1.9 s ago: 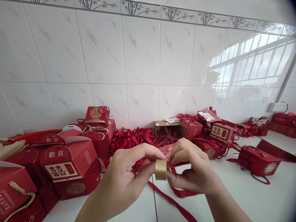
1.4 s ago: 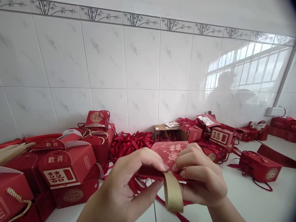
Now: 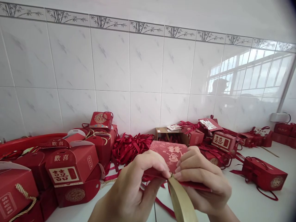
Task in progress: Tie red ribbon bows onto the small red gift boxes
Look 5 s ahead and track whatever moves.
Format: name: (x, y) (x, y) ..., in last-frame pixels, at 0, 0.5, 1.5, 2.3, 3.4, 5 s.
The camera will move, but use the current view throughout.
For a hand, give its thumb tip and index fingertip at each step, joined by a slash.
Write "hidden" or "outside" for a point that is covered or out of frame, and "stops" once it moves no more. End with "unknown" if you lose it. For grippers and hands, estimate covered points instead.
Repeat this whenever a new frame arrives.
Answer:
red gift box with gold strap handle: (169, 160) (167, 165) (172, 136) (197, 118) stops
long red ribbon: (164, 208) (164, 208) (164, 208) (164, 208) (180, 201) (194, 205)
left hand: (156, 179)/(166, 175) (153, 169)/(155, 165) (142, 154)/(136, 127) (128, 139)/(124, 129) (133, 160)/(132, 159) unknown
right hand: (179, 180)/(175, 181) (167, 171)/(164, 165) (185, 132)/(185, 136) (174, 141)/(171, 136) (162, 179)/(158, 179) (176, 147)/(176, 145)

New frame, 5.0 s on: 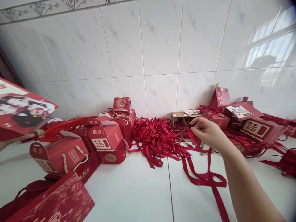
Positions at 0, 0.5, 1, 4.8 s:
red floral gift box with Chinese lettering: hidden hidden (124, 174) (150, 150)
right hand: (191, 129)/(191, 126) (191, 135)/(190, 135) (185, 128)/(184, 121) (198, 122)/(193, 124)

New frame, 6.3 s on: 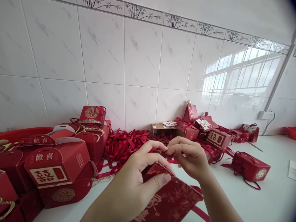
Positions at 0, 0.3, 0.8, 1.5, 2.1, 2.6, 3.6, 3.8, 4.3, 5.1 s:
red floral gift box with Chinese lettering: (166, 196) (152, 185) (137, 156) (164, 155) (169, 157) (165, 163) (171, 162) (171, 162) (173, 163) (170, 159)
short dark red handle strap: (166, 154) (169, 145) (197, 145) (150, 192) (171, 193) (152, 137) (149, 172) (148, 169) (150, 173) (155, 173)
left hand: (168, 174)/(174, 178) (155, 150)/(156, 152) (136, 134)/(136, 133) (159, 157)/(169, 156) (165, 161)/(175, 160) (154, 150)/(159, 147) (157, 169)/(169, 164) (158, 165)/(169, 160) (157, 168)/(170, 161) (163, 168)/(170, 165)
right hand: (172, 151)/(166, 157) (179, 142)/(175, 143) (201, 135)/(206, 132) (176, 158)/(174, 159) (178, 156)/(185, 141) (172, 149)/(179, 148) (168, 172)/(176, 165) (168, 171)/(177, 166) (168, 172)/(177, 167) (169, 170)/(176, 167)

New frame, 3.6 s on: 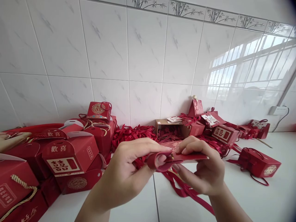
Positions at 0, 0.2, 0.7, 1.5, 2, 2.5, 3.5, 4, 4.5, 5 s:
red floral gift box with Chinese lettering: (178, 154) (179, 154) (180, 155) (177, 152) (178, 168) (181, 184) (184, 182) (185, 180) (185, 179) (183, 173)
short dark red handle strap: (156, 163) (156, 160) (157, 164) (163, 164) (158, 204) (186, 211) (187, 210) (184, 206) (183, 205) (171, 200)
left hand: (165, 160)/(177, 156) (165, 157)/(177, 152) (165, 160)/(178, 153) (170, 160)/(177, 157) (169, 171)/(182, 168) (181, 188)/(185, 196) (178, 186)/(185, 192) (172, 180)/(180, 195) (177, 177)/(177, 194) (169, 176)/(170, 191)
right hand: (175, 164)/(184, 157) (175, 163)/(184, 158) (175, 164)/(184, 159) (176, 162)/(183, 159) (180, 184)/(189, 173) (189, 206)/(193, 186) (194, 205)/(197, 186) (189, 197)/(194, 182) (185, 194)/(191, 176) (179, 184)/(184, 175)

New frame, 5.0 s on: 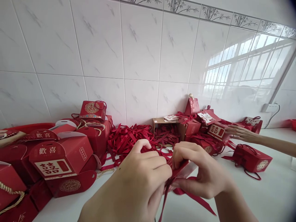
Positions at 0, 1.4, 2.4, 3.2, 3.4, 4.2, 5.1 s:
red floral gift box with Chinese lettering: (177, 173) (177, 177) (177, 176) (181, 161) (180, 157) (187, 145) (183, 151)
short dark red handle strap: (164, 200) (153, 200) (158, 188) (162, 180) (161, 179) (175, 132) (162, 162)
right hand: (173, 184)/(178, 174) (187, 189)/(194, 176) (182, 187)/(190, 175) (178, 172)/(186, 165) (177, 169)/(181, 162) (188, 145)/(190, 141) (182, 160)/(181, 157)

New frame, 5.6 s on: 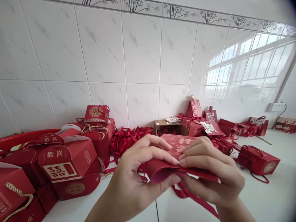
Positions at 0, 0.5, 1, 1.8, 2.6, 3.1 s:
red floral gift box with Chinese lettering: (183, 157) (181, 170) (178, 171) (176, 172) (168, 173) (158, 181)
short dark red handle strap: (160, 171) (154, 166) (154, 163) (157, 158) (156, 142) (155, 139)
right hand: (181, 168)/(179, 166) (176, 164)/(177, 158) (172, 165)/(167, 157) (170, 162)/(170, 161) (164, 152)/(162, 152) (158, 154)/(157, 152)

